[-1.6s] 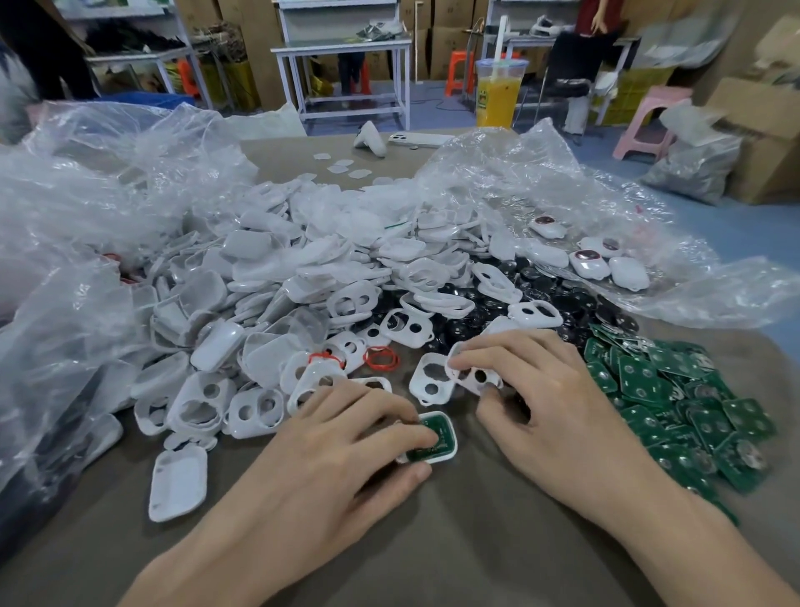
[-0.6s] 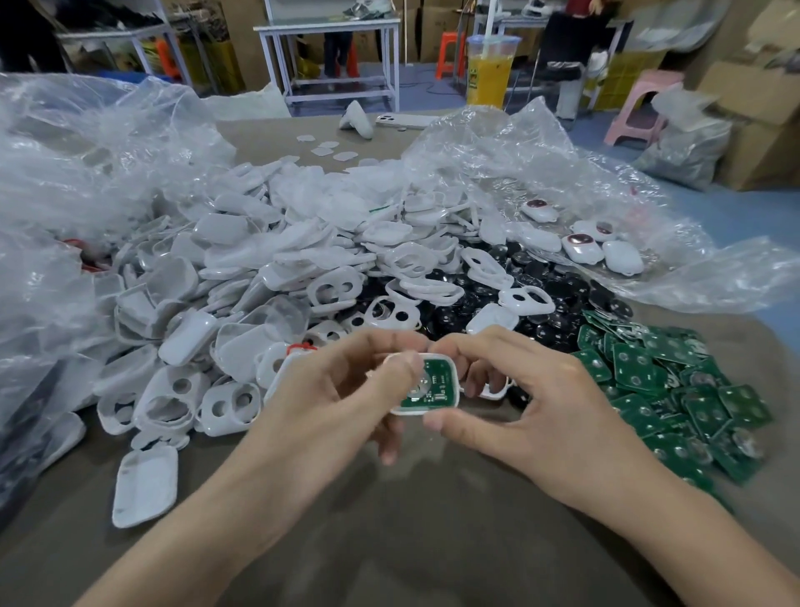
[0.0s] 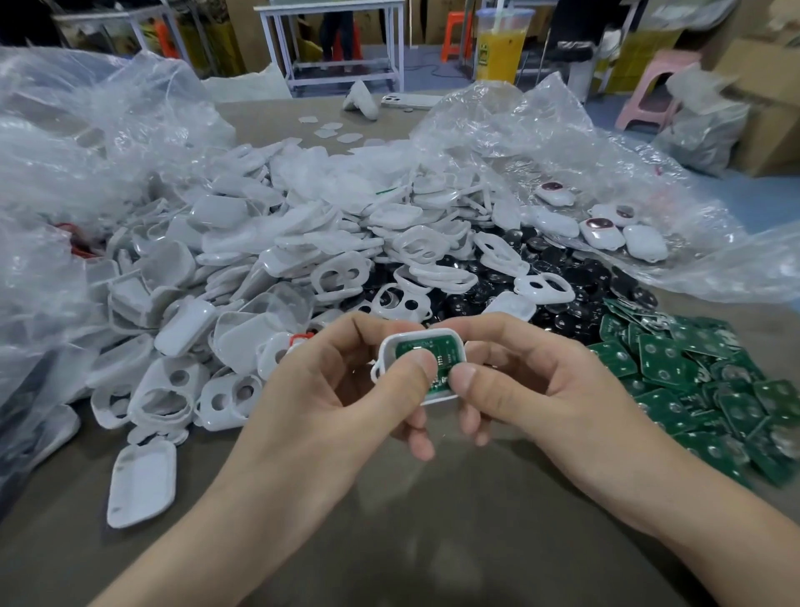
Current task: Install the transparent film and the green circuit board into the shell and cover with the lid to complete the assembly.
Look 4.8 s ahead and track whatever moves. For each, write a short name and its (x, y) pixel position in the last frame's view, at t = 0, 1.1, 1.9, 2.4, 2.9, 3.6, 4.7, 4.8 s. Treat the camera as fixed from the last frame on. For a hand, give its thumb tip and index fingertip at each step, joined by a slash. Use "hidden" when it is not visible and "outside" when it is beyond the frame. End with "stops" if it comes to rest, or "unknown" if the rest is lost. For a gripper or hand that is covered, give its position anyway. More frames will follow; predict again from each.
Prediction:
white shell with green circuit board: (421, 365) (429, 373) (435, 372) (454, 359) (439, 369) (422, 361) (435, 372) (433, 372)
left hand: (432, 366)/(434, 355) (443, 372)/(447, 375) (443, 379)/(446, 370) (406, 361)/(453, 329) (446, 372)/(455, 349) (417, 357)/(441, 346) (417, 366)/(444, 357) (419, 367)/(445, 358)
right hand: (448, 380)/(431, 342) (464, 380)/(440, 363) (462, 366)/(445, 360) (466, 361)/(474, 348) (448, 377)/(450, 359) (478, 374)/(425, 338) (467, 375)/(449, 354) (469, 375)/(452, 357)

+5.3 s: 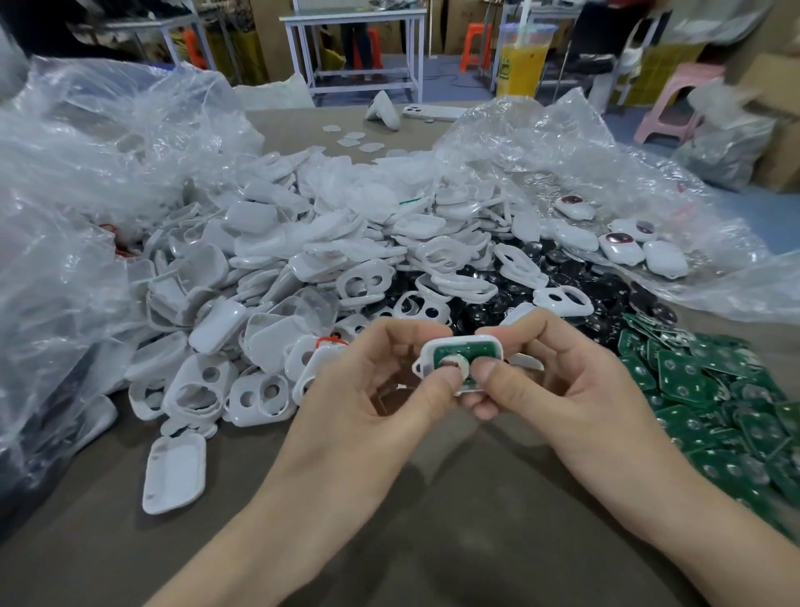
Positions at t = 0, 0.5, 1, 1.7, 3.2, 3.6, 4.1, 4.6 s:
white shell with green circuit board: (460, 363) (470, 371) (456, 378) (453, 373) (470, 385) (473, 423) (480, 446) (486, 457)
left hand: (467, 370)/(461, 343) (441, 380)/(435, 370) (461, 377)/(442, 380) (455, 376)/(445, 373) (473, 411)/(459, 386) (476, 454)/(461, 431) (496, 482)/(472, 453) (339, 343)/(337, 332)
right hand: (480, 371)/(481, 354) (495, 383)/(510, 374) (474, 376)/(475, 366) (468, 373)/(471, 362) (478, 368)/(477, 371) (527, 325)/(508, 318) (525, 338)/(512, 320) (524, 341)/(522, 300)

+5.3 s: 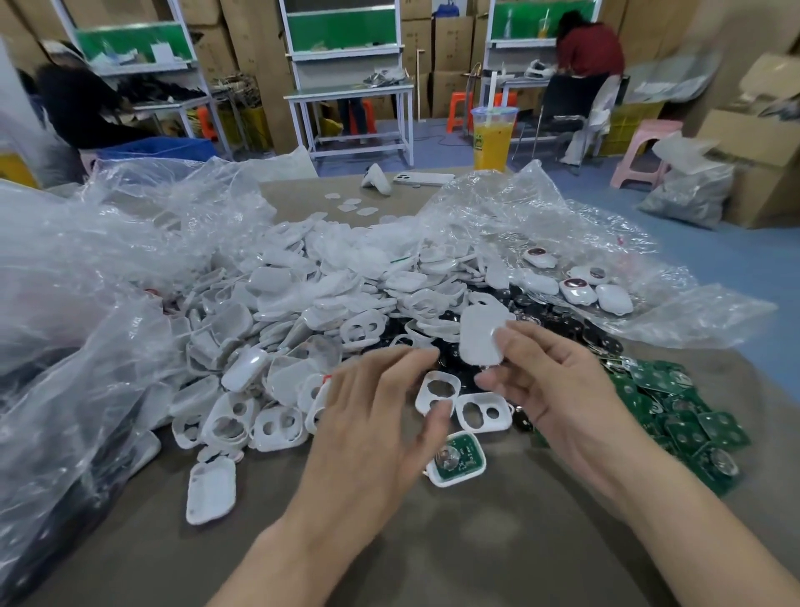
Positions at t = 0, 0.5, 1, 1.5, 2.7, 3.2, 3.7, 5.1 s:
white plastic lid: (484, 333) (440, 398) (437, 397) (430, 389) (438, 402) (450, 394) (443, 404) (413, 445)
left hand: (445, 403)/(429, 348) (458, 435)/(439, 359) (439, 412)/(435, 393) (433, 393)/(414, 374) (428, 397)/(458, 398) (434, 399)/(441, 395) (430, 393)/(436, 399) (414, 471)/(410, 456)
right hand: (502, 341)/(489, 332) (455, 391)/(437, 388) (454, 394)/(438, 375) (449, 402)/(433, 359) (460, 392)/(437, 367) (467, 376)/(446, 371) (468, 380)/(444, 378) (435, 506)/(418, 407)

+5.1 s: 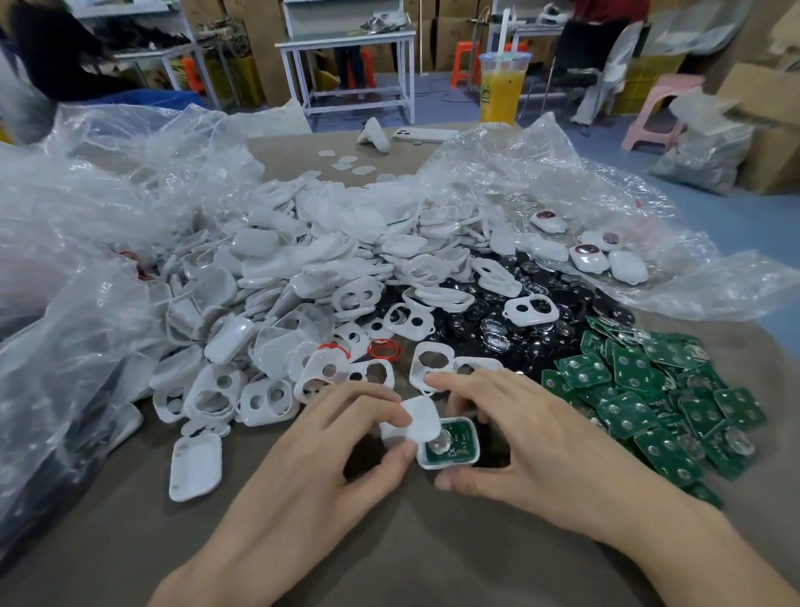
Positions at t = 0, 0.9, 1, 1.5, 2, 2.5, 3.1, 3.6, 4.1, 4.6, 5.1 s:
white shell with green circuit board: (449, 443) (450, 445) (451, 445) (451, 446) (451, 446) (452, 447) (451, 444) (451, 442) (451, 445) (449, 449) (441, 406)
white plastic lid: (411, 422) (445, 438) (446, 439) (446, 439) (447, 440) (448, 440) (447, 437) (448, 435) (448, 438) (447, 443) (442, 400)
left hand: (412, 448)/(409, 432) (443, 464)/(445, 444) (443, 464)/(445, 447) (443, 466)/(440, 460) (444, 468)/(439, 464) (440, 469)/(440, 464) (441, 463)/(461, 453) (445, 464)/(458, 452) (443, 463)/(458, 451) (446, 462)/(451, 440) (436, 409)/(438, 375)
right hand: (434, 484)/(417, 380) (452, 472)/(425, 378) (451, 472)/(424, 378) (448, 469)/(422, 385) (447, 467)/(423, 390) (450, 469)/(426, 395) (452, 463)/(428, 406) (450, 463)/(430, 410) (454, 467)/(426, 418) (449, 470)/(422, 410) (452, 431)/(437, 378)

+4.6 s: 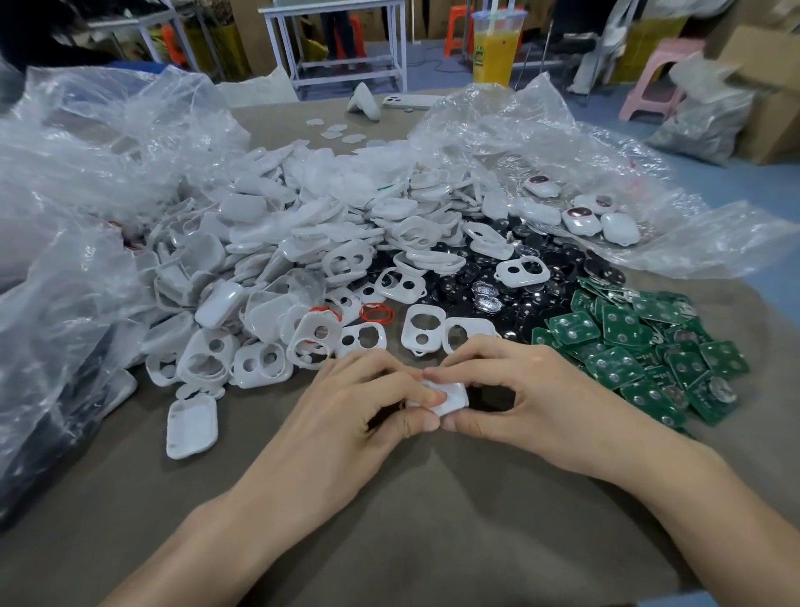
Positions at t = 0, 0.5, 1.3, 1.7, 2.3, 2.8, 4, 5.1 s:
white shell with green circuit board: (440, 400) (432, 359) (425, 341) (424, 341) (440, 346) (431, 311) (440, 328) (436, 317)
white plastic lid: (439, 395) (433, 354) (426, 336) (425, 336) (440, 340) (432, 306) (440, 323) (436, 311)
left hand: (437, 413)/(442, 393) (426, 362)/(430, 331) (423, 360)/(424, 329) (422, 357)/(419, 316) (434, 369)/(443, 336) (436, 319)/(441, 294) (443, 325)/(448, 310) (447, 320)/(432, 296)
right hand: (440, 420)/(414, 366) (443, 382)/(427, 332) (441, 346)/(424, 321) (441, 339)/(424, 324) (453, 327)/(431, 350) (456, 316)/(444, 291) (463, 327)/(456, 317) (449, 329)/(446, 279)

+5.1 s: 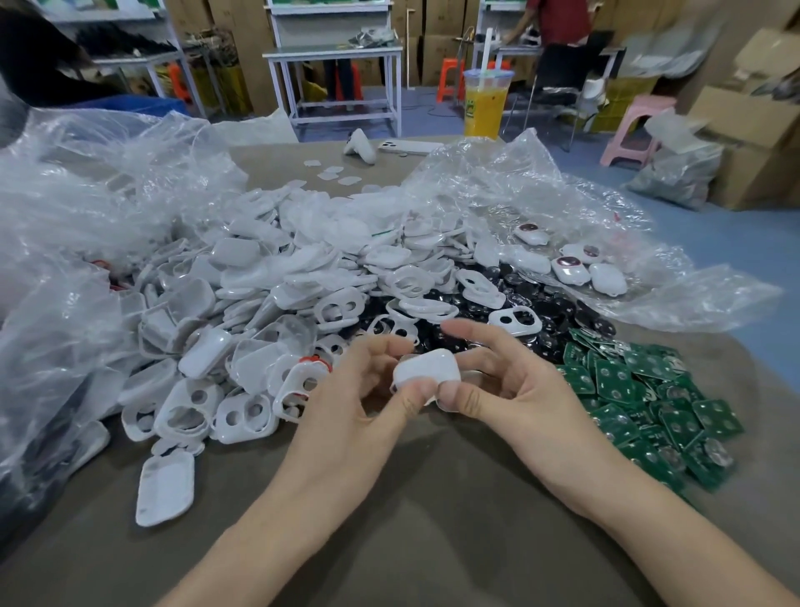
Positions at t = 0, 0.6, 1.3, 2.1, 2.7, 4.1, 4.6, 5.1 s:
white shell with green circuit board: (426, 377) (423, 379) (410, 325) (399, 343) (415, 335) (419, 338) (417, 328) (403, 351)
white plastic lid: (426, 370) (423, 374) (410, 322) (399, 338) (415, 330) (419, 332) hidden hidden
left hand: (437, 381)/(423, 354) (424, 385)/(426, 377) (390, 320)/(418, 312) (374, 308)/(403, 322) (397, 326)/(406, 330) (401, 315)/(408, 327) (425, 339)/(417, 315) (403, 339)/(406, 350)
right hand: (440, 389)/(437, 337) (434, 389)/(443, 376) (405, 327)/(416, 329) (394, 358)/(390, 322) (427, 326)/(406, 326) (424, 329)/(409, 309) (438, 320)/(419, 292) (418, 334)/(401, 307)

